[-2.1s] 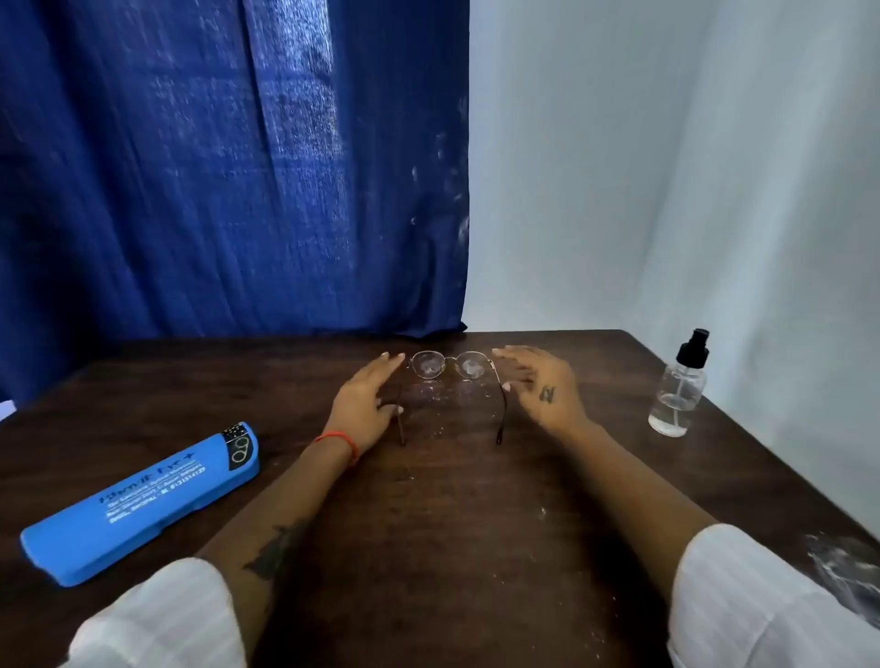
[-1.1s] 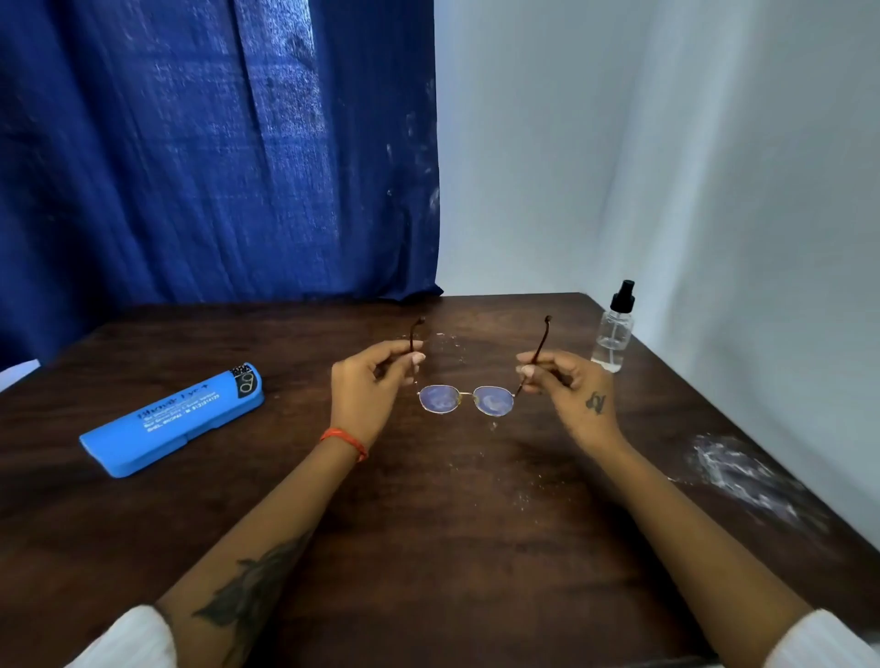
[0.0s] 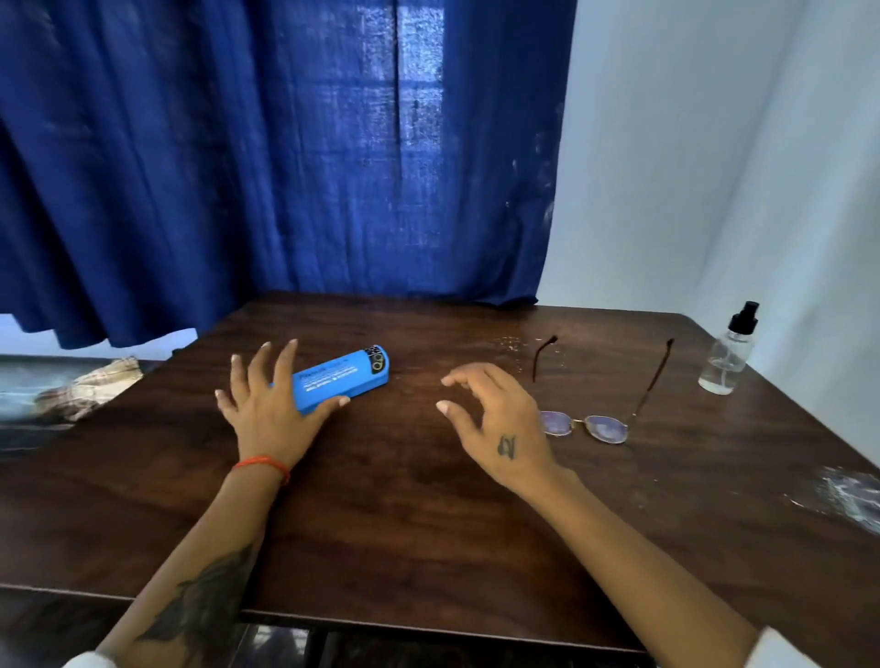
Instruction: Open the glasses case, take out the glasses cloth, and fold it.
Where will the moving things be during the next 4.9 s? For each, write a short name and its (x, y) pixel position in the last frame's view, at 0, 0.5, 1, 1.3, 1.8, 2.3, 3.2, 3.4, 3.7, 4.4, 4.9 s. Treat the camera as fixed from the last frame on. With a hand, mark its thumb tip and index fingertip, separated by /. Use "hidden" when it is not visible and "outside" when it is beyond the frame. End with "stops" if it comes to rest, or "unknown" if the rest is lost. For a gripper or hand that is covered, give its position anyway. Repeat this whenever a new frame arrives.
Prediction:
blue glasses case: (334, 379) (344, 386) (374, 406) (377, 407) (378, 408) (378, 401) (393, 407) stops
yellow cleaning cloth: hidden hidden hidden hidden (369, 410) (370, 406) (473, 428) (492, 451) (503, 478) (492, 490) (481, 498)
left hand: (346, 396)/(292, 345) (346, 413)/(310, 358) (371, 440)/(357, 382) (370, 442)/(357, 387) (373, 447)/(347, 357) (373, 444)/(347, 353) (378, 424)/(357, 365) (427, 417)/(422, 395) (497, 468)/(492, 472) (481, 489)/(460, 476) (441, 447)/(450, 444)
right hand: (444, 400)/(448, 381) (361, 408)/(353, 366) (390, 429)/(385, 397) (397, 424)/(386, 395) (386, 376)/(375, 363) (395, 401)/(396, 382) (486, 365)/(477, 371) (484, 389)/(482, 406) (495, 430)/(492, 424) (488, 429)/(484, 416) (502, 439)/(498, 420)

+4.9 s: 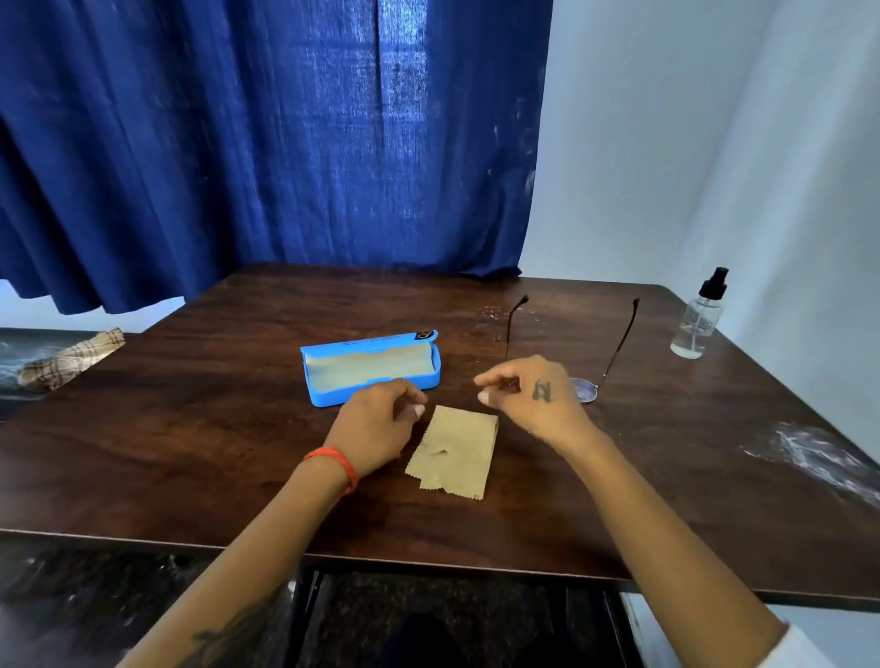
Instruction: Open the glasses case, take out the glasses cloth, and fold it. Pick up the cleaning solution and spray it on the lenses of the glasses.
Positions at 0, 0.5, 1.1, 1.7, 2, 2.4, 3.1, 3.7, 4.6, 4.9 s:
wire-frame eyeglasses: (582, 390) (582, 390) (582, 390) (582, 390) (582, 390) (582, 390) (577, 368) (567, 352) (572, 320) (580, 326)
yellow cleaning cloth: (455, 450) (462, 446) (471, 457) (528, 442) stops
clear spray bottle with black cap: (700, 317) (700, 317) (700, 317) (700, 317) (700, 317) (700, 317) (694, 298) (621, 358) (586, 370) (599, 370)
left hand: (417, 404)/(426, 401) (437, 422)/(449, 414) (458, 446)/(473, 422) (478, 434)/(509, 445) (507, 395)/(494, 335) (511, 370)/(513, 317) (522, 374)/(525, 360) (518, 346)/(518, 335) (526, 321)/(520, 311) (532, 325)/(527, 313)
right hand: (476, 395)/(473, 378) (488, 417)/(471, 417) (483, 451)/(474, 428) (593, 463)/(546, 451) (632, 389)/(620, 367) (687, 297)/(717, 260) (681, 291)/(745, 246) (608, 334)/(649, 284) (568, 365)/(575, 313) (575, 360)/(596, 303)

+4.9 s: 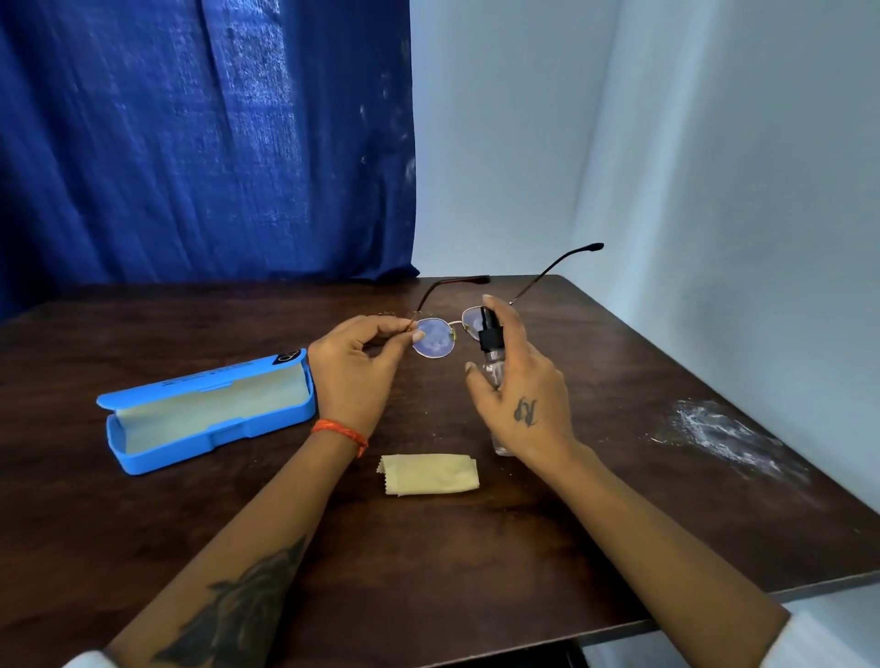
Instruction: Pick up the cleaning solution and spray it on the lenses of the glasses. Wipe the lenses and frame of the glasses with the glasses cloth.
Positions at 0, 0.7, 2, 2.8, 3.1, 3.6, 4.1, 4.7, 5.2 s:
wire-frame eyeglasses: (457, 325) (449, 326) (442, 349) (442, 364) (443, 353) (442, 348) (438, 353) (432, 363) (437, 370)
yellow cleaning cloth: (429, 474) (429, 474) (418, 475) (429, 367) (428, 356) (426, 351) (418, 360) (405, 375) (430, 341)
clear spray bottle with black cap: (495, 375) (534, 349) (553, 349) stops
left hand: (415, 329)/(407, 316) (408, 325)/(402, 311) (404, 339)/(398, 330) (416, 347)/(412, 337) (418, 349)/(417, 335) (412, 341)/(411, 327) (405, 338)/(403, 321) (401, 337)/(399, 320) (402, 342)/(400, 328)
right hand: (470, 365)/(483, 297) (501, 326)/(554, 271) (417, 491)/(401, 465) (425, 384)/(423, 363) (429, 374)/(429, 351) (436, 377)/(436, 358) (445, 388)/(431, 367) (428, 381)/(401, 359) (442, 351)/(438, 336)

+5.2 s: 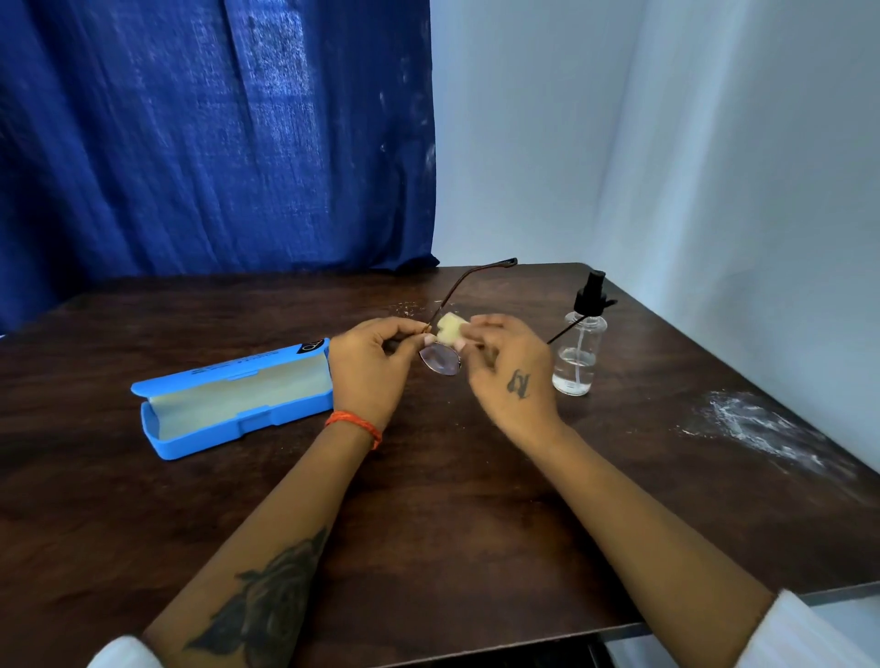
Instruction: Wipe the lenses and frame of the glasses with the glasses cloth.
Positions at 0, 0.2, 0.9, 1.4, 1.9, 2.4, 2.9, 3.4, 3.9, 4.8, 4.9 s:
wire-frame eyeglasses: (459, 359) (442, 369) (444, 370) (445, 367) (446, 366) (443, 369) (438, 337) (440, 333) (425, 337) stops
yellow cleaning cloth: (452, 331) (427, 359) (424, 363) (430, 360) (432, 347) (429, 358) (513, 314) (496, 322) (479, 327) (450, 348) (447, 351)
left hand: (425, 331)/(423, 317) (425, 332)/(420, 319) (425, 333)/(424, 321) (429, 334)/(431, 323) (424, 331)/(424, 317) (420, 328)/(417, 316) (382, 306)/(377, 290) (433, 326)/(388, 303) (431, 329)/(411, 311) stops
right hand: (465, 340)/(461, 325) (448, 366)/(425, 348) (433, 379)/(421, 360) (440, 375)/(424, 348) (439, 370)/(434, 334) (441, 380)/(439, 368) (521, 307)/(527, 302) (506, 308)/(511, 303) (492, 326)/(490, 307) (472, 360)/(446, 338) (466, 362)/(440, 340)

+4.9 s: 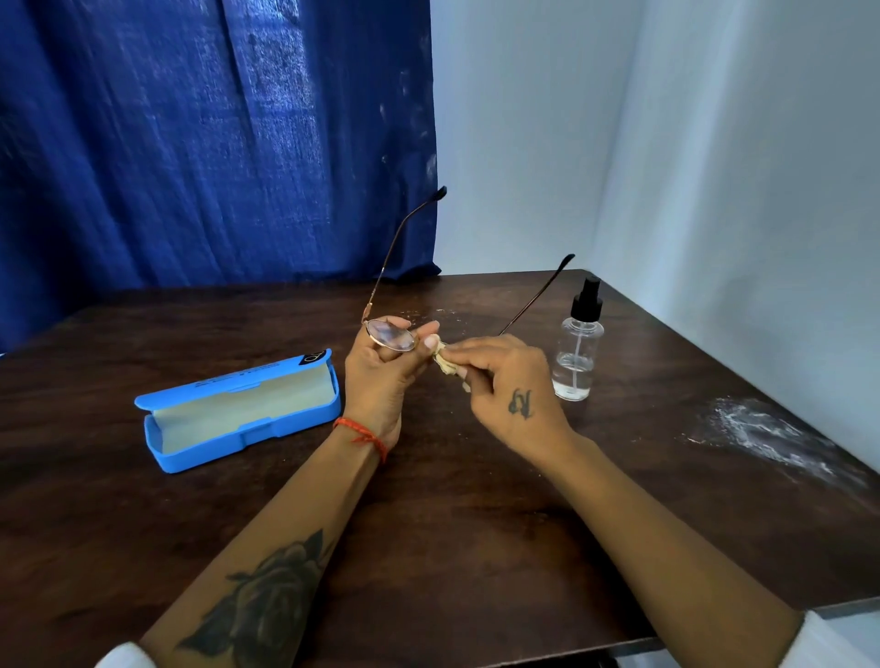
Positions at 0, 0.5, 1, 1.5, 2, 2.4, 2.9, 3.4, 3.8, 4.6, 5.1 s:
wire-frame eyeglasses: (425, 344) (432, 343) (431, 343) (430, 344) (425, 343) (427, 342) (427, 340) (425, 340) (427, 342) (420, 336) (428, 323)
yellow cleaning cloth: (448, 361) (457, 354) (462, 350) (464, 358) (453, 358) (450, 351) (459, 345) (461, 357) (456, 363) (456, 362) (478, 346)
right hand: (468, 371)/(442, 350) (473, 359)/(454, 344) (483, 359)/(465, 349) (492, 373)/(465, 359) (466, 371)/(449, 352) (472, 367)/(449, 342) (483, 369)/(462, 346) (484, 373)/(458, 358) (453, 365)/(444, 341) (446, 370)/(438, 339) (475, 344)/(469, 326)

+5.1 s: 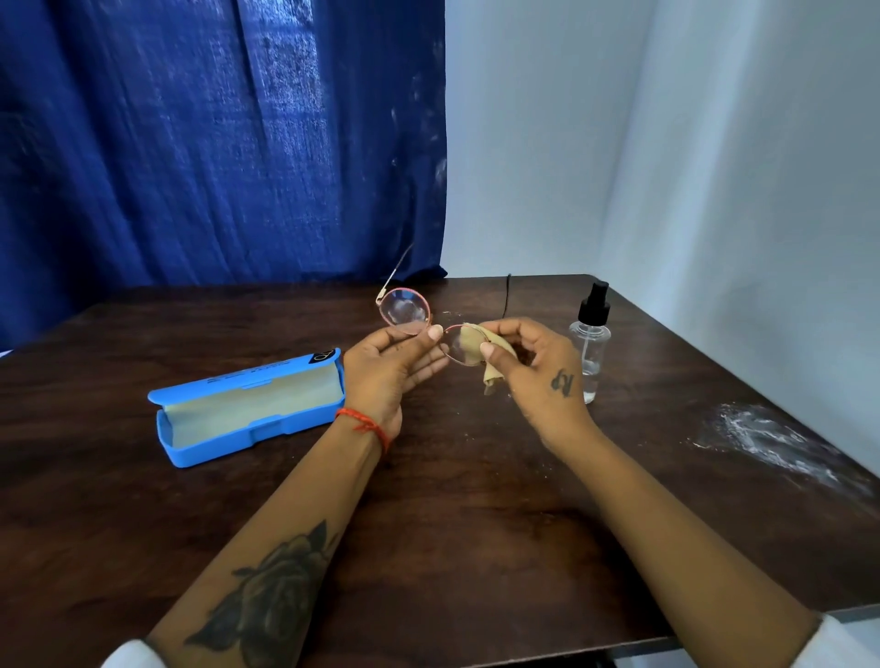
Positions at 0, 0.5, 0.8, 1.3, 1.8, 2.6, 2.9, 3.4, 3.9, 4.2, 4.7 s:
wire-frame eyeglasses: (436, 325) (441, 328) (437, 329) (441, 331) (436, 332) (438, 332) (437, 331) (453, 343) (447, 353) (452, 357) (450, 362)
yellow cleaning cloth: (485, 348) (505, 335) (460, 331) (467, 331) (464, 366) (465, 352) (441, 361) (482, 305) (436, 301) (448, 319) (441, 316)
left hand: (438, 331)/(430, 325) (440, 338)/(435, 334) (440, 339)/(440, 336) (439, 339)/(444, 333) (433, 339)/(436, 334) (435, 339)/(442, 333) (431, 346)/(440, 333) (444, 341)/(456, 344) (437, 341)/(447, 345) (438, 347)/(444, 347) (438, 351)/(446, 358)
right hand: (483, 346)/(476, 328) (504, 329)/(505, 314) (466, 351)/(457, 339) (487, 352)/(474, 334) (485, 385)/(463, 379) (491, 373)/(469, 363) (463, 389)/(435, 380) (492, 326)/(489, 295) (452, 346)/(443, 315) (472, 340)/(450, 334) (451, 349)/(438, 332)

